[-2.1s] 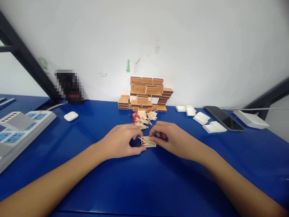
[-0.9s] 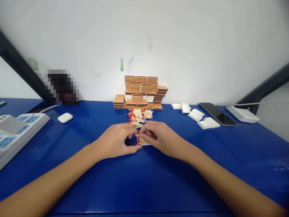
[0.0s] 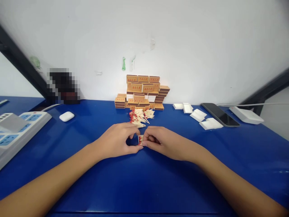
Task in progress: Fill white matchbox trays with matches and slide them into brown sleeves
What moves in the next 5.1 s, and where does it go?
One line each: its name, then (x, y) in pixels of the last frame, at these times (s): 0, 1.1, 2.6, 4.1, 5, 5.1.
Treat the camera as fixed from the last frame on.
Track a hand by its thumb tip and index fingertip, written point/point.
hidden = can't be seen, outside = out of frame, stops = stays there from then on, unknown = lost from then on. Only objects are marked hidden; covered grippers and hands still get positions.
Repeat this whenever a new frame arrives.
red-tipped match: hidden hidden hidden (144, 127) (145, 138) hidden
right hand: (144, 143)/(149, 146) (147, 137)/(149, 140) (146, 128)/(145, 126) (147, 128)/(151, 130) (148, 135)/(149, 139) (148, 132)/(149, 135)

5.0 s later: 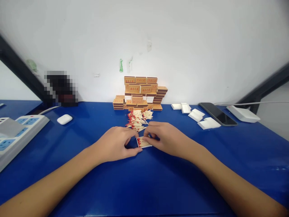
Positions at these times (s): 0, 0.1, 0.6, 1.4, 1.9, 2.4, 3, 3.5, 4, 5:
white matchbox tray: (144, 142) (145, 143) (147, 148) (144, 142) stops
red-tipped match: hidden (141, 130) (142, 130) (142, 140) hidden hidden hidden hidden hidden hidden
left hand: (140, 149)/(137, 141) (140, 150)/(138, 142) (141, 155)/(139, 148) (139, 148)/(137, 140) (139, 148)/(138, 140) (139, 148)/(137, 140) (139, 148)/(136, 140) (139, 147)/(135, 141) (139, 147)/(136, 141) (140, 149)/(138, 141)
right hand: (146, 137)/(148, 140) (146, 133)/(148, 137) (145, 130)/(148, 132) (144, 140)/(148, 142) (153, 139)/(157, 142) (150, 138)/(152, 141) (144, 140)/(147, 143) (145, 139)/(148, 142) (145, 137)/(147, 140) (147, 131)/(150, 133)

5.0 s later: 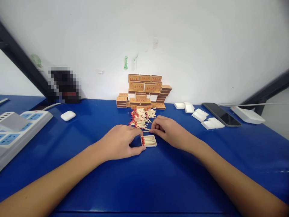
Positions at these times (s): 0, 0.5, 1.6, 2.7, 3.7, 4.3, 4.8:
small bunch of red-tipped matches: (147, 131) (149, 130) (153, 131) stops
right hand: (151, 130)/(154, 132) (154, 130)/(158, 134) (159, 128)/(160, 132) (157, 128)/(158, 132) (154, 128)/(158, 129) (163, 127)/(161, 130) (162, 129)/(163, 132)

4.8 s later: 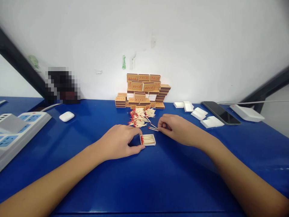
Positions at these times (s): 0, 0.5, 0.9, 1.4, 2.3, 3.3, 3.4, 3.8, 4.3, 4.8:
white matchbox tray: (148, 140) (148, 140) (148, 141) (148, 140) (148, 140) (148, 141) (148, 141) (148, 140) (148, 140) (152, 149)
small bunch of red-tipped matches: (154, 128) (154, 129) (153, 129) (155, 131) (155, 131) (146, 139) (147, 139) hidden hidden hidden
left hand: (143, 147)/(141, 138) (143, 147)/(141, 138) (143, 147)/(141, 138) (143, 146)/(141, 139) (143, 146)/(141, 138) (142, 147)/(140, 140) (142, 147)/(140, 140) (143, 147)/(140, 140) (143, 147)/(140, 140) (147, 155)/(143, 148)
right hand: (162, 128)/(163, 131) (156, 125)/(157, 128) (154, 126)/(155, 130) (155, 129)/(159, 133) (158, 131)/(160, 136) (150, 138)/(151, 141) (150, 137)/(151, 139) (149, 137)/(153, 140) (149, 137)/(153, 139) (148, 127)/(145, 124)

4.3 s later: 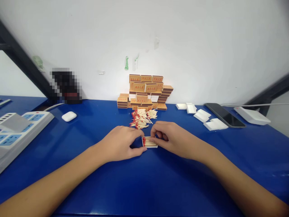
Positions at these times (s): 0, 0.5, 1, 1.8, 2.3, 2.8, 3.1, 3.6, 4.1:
white matchbox tray: (150, 142) (154, 152) (151, 147) (148, 143) (149, 142) (148, 143) (147, 143) stops
small bunch of red-tipped matches: hidden (144, 127) (150, 129) (148, 141) (148, 141) hidden hidden hidden hidden
left hand: (144, 149)/(141, 142) (148, 158)/(144, 150) (146, 153)/(143, 145) (144, 149)/(142, 141) (144, 149)/(142, 141) (144, 149)/(140, 143) (144, 148)/(141, 143) (145, 148)/(141, 143) (142, 148)/(139, 144)
right hand: (151, 139)/(155, 142) (150, 129)/(146, 126) (154, 129)/(156, 131) (153, 143)/(157, 147) (153, 140)/(157, 144) (149, 143)/(150, 148) (149, 144)/(152, 147) (147, 146)/(151, 149) (148, 147)/(151, 150)

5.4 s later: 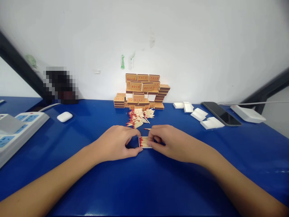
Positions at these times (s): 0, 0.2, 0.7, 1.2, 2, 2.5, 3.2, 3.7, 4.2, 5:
red-tipped match: (148, 129) (148, 129) (148, 129) (148, 130) (148, 127) (147, 128) (145, 139) hidden hidden hidden
red-tipped match: hidden hidden hidden hidden hidden hidden hidden hidden (145, 120) (144, 140)
right hand: (150, 142)/(155, 147) (151, 142)/(154, 146) (151, 140)/(154, 144) (152, 131)/(156, 135) (153, 127)/(155, 127) (153, 126)/(155, 130) (151, 141)/(153, 146) (150, 140)/(153, 144) (146, 122)/(149, 123) (147, 143)/(153, 147)

